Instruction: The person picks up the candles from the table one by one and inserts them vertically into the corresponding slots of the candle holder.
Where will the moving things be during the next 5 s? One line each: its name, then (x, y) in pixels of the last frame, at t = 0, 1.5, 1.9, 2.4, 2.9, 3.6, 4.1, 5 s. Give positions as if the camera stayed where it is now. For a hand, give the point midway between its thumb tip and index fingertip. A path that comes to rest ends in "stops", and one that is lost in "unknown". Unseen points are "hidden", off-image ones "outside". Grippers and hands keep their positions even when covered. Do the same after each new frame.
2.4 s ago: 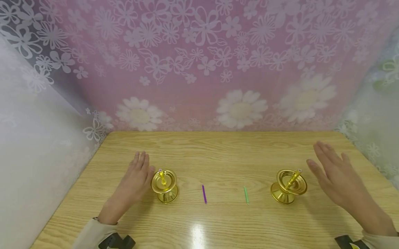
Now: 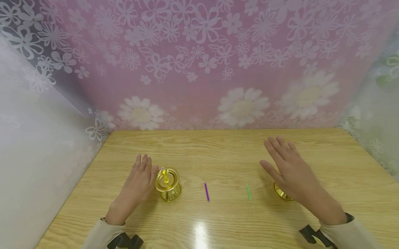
right hand: (267, 152) (238, 163) (236, 165) (229, 168) (224, 171) (220, 177) (217, 184) (212, 187)

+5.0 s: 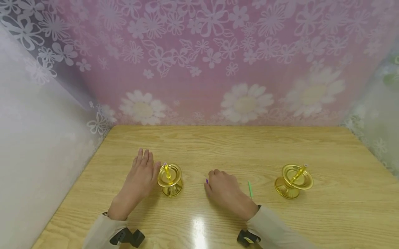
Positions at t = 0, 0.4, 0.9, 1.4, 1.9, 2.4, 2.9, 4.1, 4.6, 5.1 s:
purple candle: (208, 183) (207, 183) hidden hidden hidden hidden hidden (205, 178) (204, 175) (202, 170)
right hand: (214, 183) (215, 185) (215, 187) (217, 187) (216, 186) (216, 186) (215, 184) (214, 181) (213, 178) (212, 175)

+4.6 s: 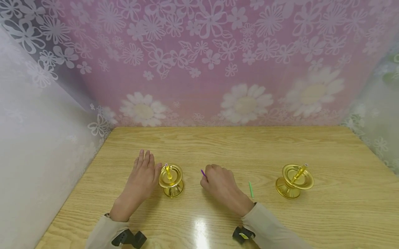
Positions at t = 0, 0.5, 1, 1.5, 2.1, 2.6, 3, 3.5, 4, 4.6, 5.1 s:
purple candle: (204, 175) (202, 170) (202, 168) (200, 167) (198, 165) (196, 163) (195, 161) (193, 159) (182, 158) (171, 157) (168, 156)
right hand: (214, 179) (212, 175) (210, 172) (208, 170) (205, 168) (202, 166) (202, 165) (199, 163) (187, 163) (175, 158) (171, 156)

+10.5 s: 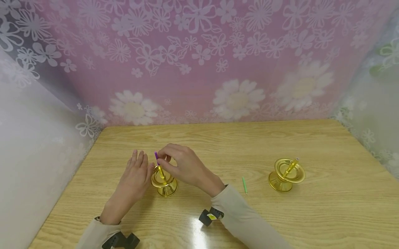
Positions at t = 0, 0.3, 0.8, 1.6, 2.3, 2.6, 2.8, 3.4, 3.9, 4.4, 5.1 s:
right hand: (163, 160) (163, 160) (163, 160) (168, 160) (184, 154) (190, 154) (197, 152) (218, 148) (235, 146) (247, 143) (259, 141)

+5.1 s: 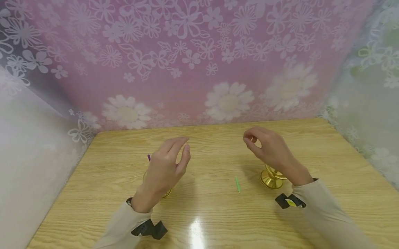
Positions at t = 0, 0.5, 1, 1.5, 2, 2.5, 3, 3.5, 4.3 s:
left hand: (193, 143) (206, 154) (217, 167) (222, 171) (227, 173) (234, 180) (235, 178) (235, 182) (237, 183)
right hand: (248, 140) (257, 139) (270, 139) (286, 136) (285, 143) (285, 147) (284, 145) (285, 141) (287, 141)

